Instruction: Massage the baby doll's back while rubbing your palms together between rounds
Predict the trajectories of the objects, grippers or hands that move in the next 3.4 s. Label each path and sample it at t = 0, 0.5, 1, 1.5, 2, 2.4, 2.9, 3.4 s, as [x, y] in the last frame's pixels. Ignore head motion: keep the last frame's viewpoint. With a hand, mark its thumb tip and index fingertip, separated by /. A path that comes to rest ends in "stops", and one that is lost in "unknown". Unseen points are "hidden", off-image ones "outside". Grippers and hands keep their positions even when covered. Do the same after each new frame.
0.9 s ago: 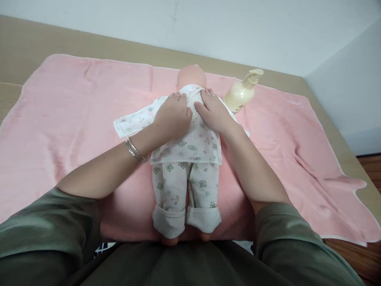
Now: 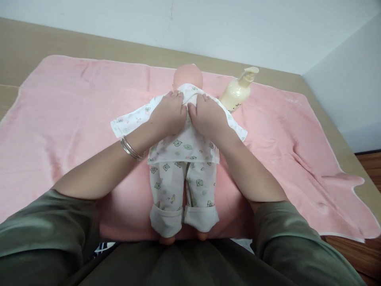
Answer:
left hand: [183, 104]/[187, 100] [186, 108]/[182, 112] [181, 101]/[181, 106] [182, 105]/[183, 108] [182, 101]/[182, 103] [176, 98]/[181, 103] [180, 104]/[183, 105] [180, 99]/[187, 97]
right hand: [189, 102]/[194, 101] [191, 100]/[193, 101] [188, 102]/[191, 92] [188, 101]/[189, 90] [189, 105]/[190, 93] [183, 114]/[183, 96] [189, 105]/[191, 102] [200, 91]/[195, 82]

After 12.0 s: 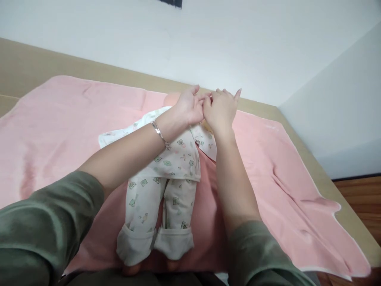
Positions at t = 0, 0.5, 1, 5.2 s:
left hand: [194, 84]/[215, 81] [170, 89]/[178, 91] [171, 94]/[184, 97] unknown
right hand: [211, 95]/[206, 97] [210, 99]/[209, 94] [207, 100]/[210, 89] unknown

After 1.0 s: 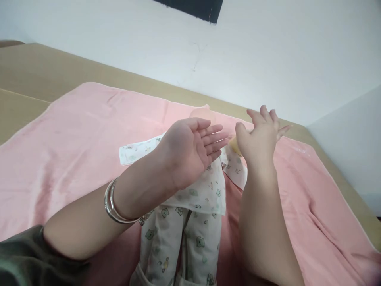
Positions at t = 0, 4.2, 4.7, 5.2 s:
baby doll in white patterned pajamas: [188, 195] [188, 195] [188, 195] [186, 185]

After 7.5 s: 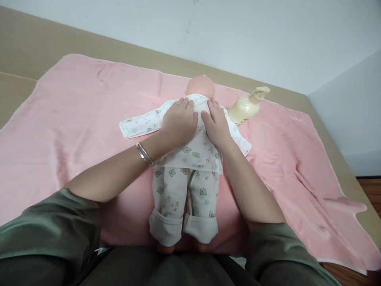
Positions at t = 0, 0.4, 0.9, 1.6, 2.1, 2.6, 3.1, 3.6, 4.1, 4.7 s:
left hand: [195, 113]/[195, 102] [193, 111]/[193, 107] [197, 121]/[199, 110] [197, 119]/[196, 108] [193, 110]/[191, 111] [193, 118]/[193, 121] [192, 109]/[188, 113] [192, 107]/[191, 113] [193, 112]/[194, 116] [189, 109]/[189, 115]
right hand: [201, 111]/[204, 99] [201, 119]/[197, 115] [205, 112]/[201, 109] [203, 114]/[206, 101] [202, 114]/[198, 115] [201, 114]/[202, 102] [201, 115]/[200, 113] [200, 115]/[200, 122] [201, 110]/[203, 102] [198, 114]/[200, 105]

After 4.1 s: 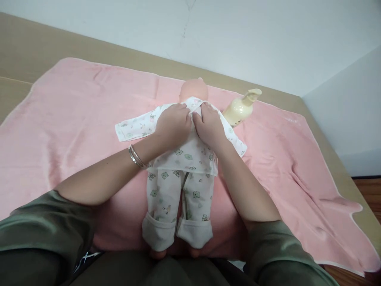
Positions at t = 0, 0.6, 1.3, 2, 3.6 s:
left hand: [187, 114]/[189, 118] [183, 111]/[184, 117] [187, 115]/[184, 114] [187, 112]/[186, 115] [182, 108]/[185, 106]
right hand: [195, 112]/[198, 105] [192, 116]/[195, 107] [196, 120]/[196, 126] [196, 119]/[196, 131] [191, 120]/[193, 105]

